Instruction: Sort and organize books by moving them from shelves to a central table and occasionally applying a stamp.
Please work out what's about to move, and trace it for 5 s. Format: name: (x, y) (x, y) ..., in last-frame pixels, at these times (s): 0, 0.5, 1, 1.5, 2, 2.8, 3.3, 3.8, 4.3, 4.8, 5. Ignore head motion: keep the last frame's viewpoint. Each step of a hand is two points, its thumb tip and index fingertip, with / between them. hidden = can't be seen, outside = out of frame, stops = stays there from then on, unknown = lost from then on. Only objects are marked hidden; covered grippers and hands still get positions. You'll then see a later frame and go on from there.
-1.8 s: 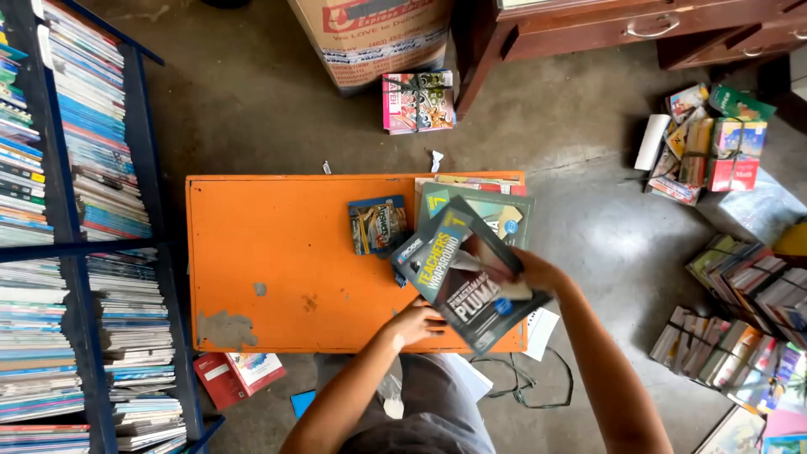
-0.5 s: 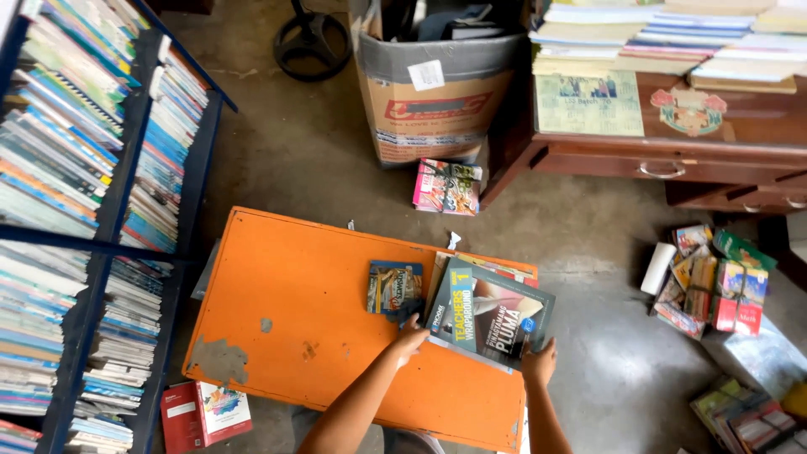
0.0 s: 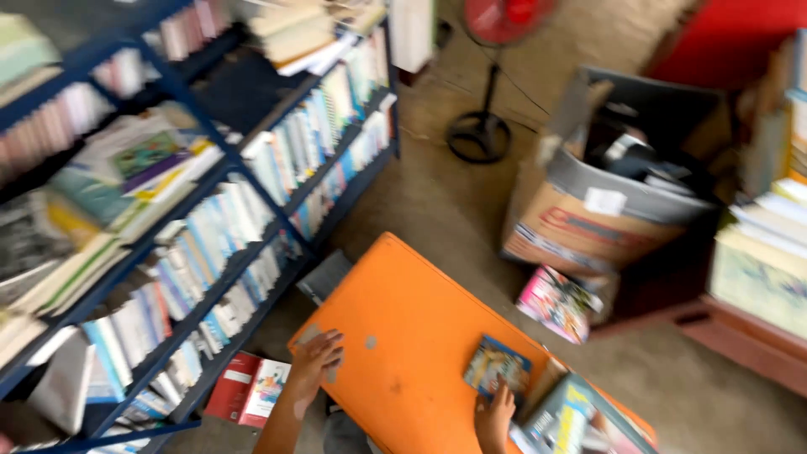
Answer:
stack of gray Pluma 3 teacher's books: hidden outside outside outside outside outside (25, 107) (322, 295) outside (596, 437) (588, 433)
left hand: (332, 341)/(336, 332) (57, 235)/(73, 218) outside outside outside outside outside (258, 289)/(282, 266) (510, 447)/(506, 424) outside outside
right hand: (481, 398)/(499, 372) (226, 238)/(218, 212) outside outside outside outside outside/(84, 93) (345, 347)/(367, 316) outside outside/(636, 416) (646, 452)/(632, 414)

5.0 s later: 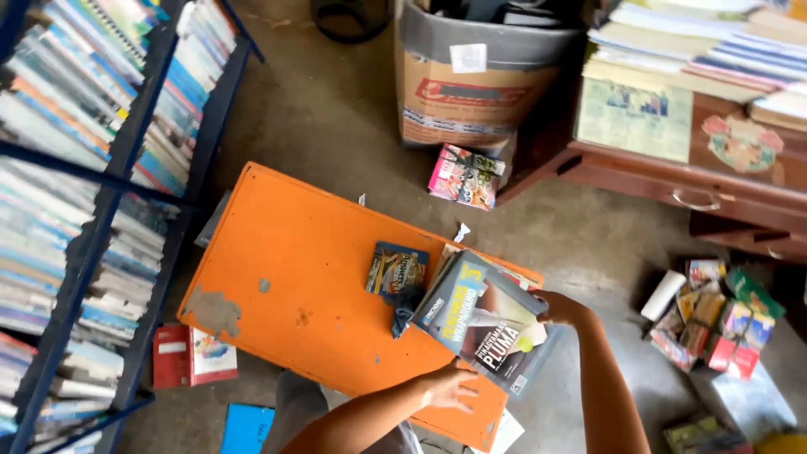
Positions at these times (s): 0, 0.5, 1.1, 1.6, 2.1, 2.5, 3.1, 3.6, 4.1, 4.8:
left hand: (478, 372)/(454, 355) (401, 331)/(397, 318) (232, 373)/(254, 360) outside outside outside outside outside outside outside
right hand: (539, 322)/(528, 290) (524, 325)/(531, 285) (390, 321)/(386, 288) (119, 333)/(125, 302) outside outside outside outside outside outside

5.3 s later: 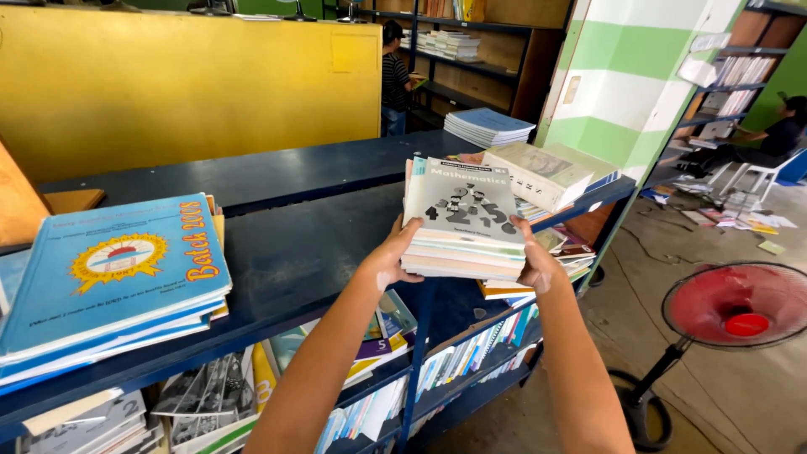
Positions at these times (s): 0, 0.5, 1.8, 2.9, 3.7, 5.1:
gray Mathematics teacher's guide: (468, 202) (484, 363) hidden hidden hidden hidden
stack of workbooks with white and teal TLE book: (464, 243) (460, 357) hidden hidden hidden hidden
left hand: (425, 215)/(400, 214) (417, 384)/(403, 325) unknown
right hand: (525, 219)/(508, 240) (533, 408)/(509, 373) unknown

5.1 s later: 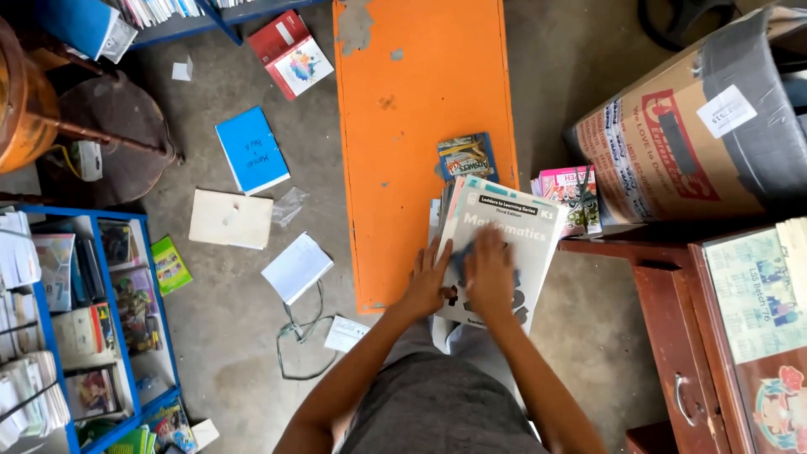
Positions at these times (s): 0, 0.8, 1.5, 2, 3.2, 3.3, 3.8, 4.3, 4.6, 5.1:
blue cleaning cloth: (474, 262) (482, 283) (525, 200) (512, 261) (484, 265) (482, 266) (574, 276) (568, 270) (563, 268) (593, 343)
gray Mathematics teacher's guide: (499, 256) (496, 257) (495, 256) (500, 259) (532, 275) (531, 279) (524, 222) (543, 219) (532, 241) (617, 389)
left hand: (453, 292)/(449, 241) (455, 296)/(447, 235) (465, 294)/(447, 236) (464, 293)/(452, 245) (475, 288)/(482, 256) (477, 285)/(485, 258) (477, 256)/(487, 241) (464, 252)/(488, 254) (485, 264)/(495, 212) (559, 389)/(612, 349)
right hand: (468, 255)/(475, 231) (471, 298)/(466, 275) (504, 208)/(504, 183) (496, 279)/(490, 256) (471, 297)/(502, 252) (475, 300)/(502, 250) (562, 291)/(602, 264) (566, 282)/(630, 267) (564, 292)/(590, 264) (615, 381)/(683, 362)

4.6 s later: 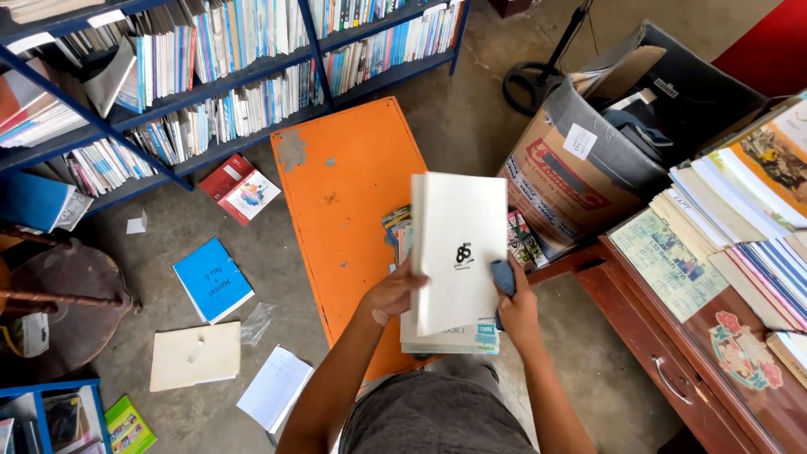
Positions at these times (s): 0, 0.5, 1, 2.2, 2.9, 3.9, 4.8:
blue cleaning cloth: (503, 280) (553, 317) (650, 427) outside outside outside outside
gray Mathematics teacher's guide: (460, 253) (560, 340) (699, 385) outside outside outside outside
left hand: (429, 280)/(426, 240) (525, 368)/(550, 317) (649, 417)/(698, 370) outside outside outside outside
right hand: (501, 288)/(509, 258) (545, 322)/(583, 290) (675, 423)/(707, 401) outside outside outside outside

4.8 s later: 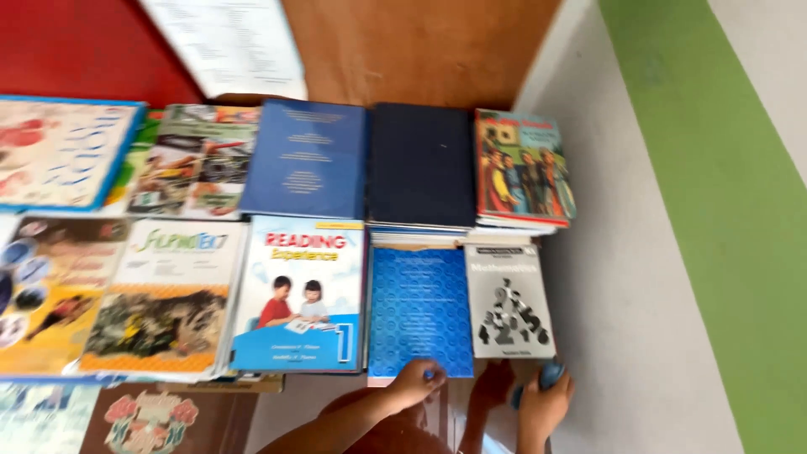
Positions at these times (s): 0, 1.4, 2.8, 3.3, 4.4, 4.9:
blue cleaning cloth: (545, 378) outside outside outside outside outside
left hand: (445, 376)/(445, 382) outside outside outside outside outside
right hand: (538, 371)/(561, 364) outside outside outside outside outside

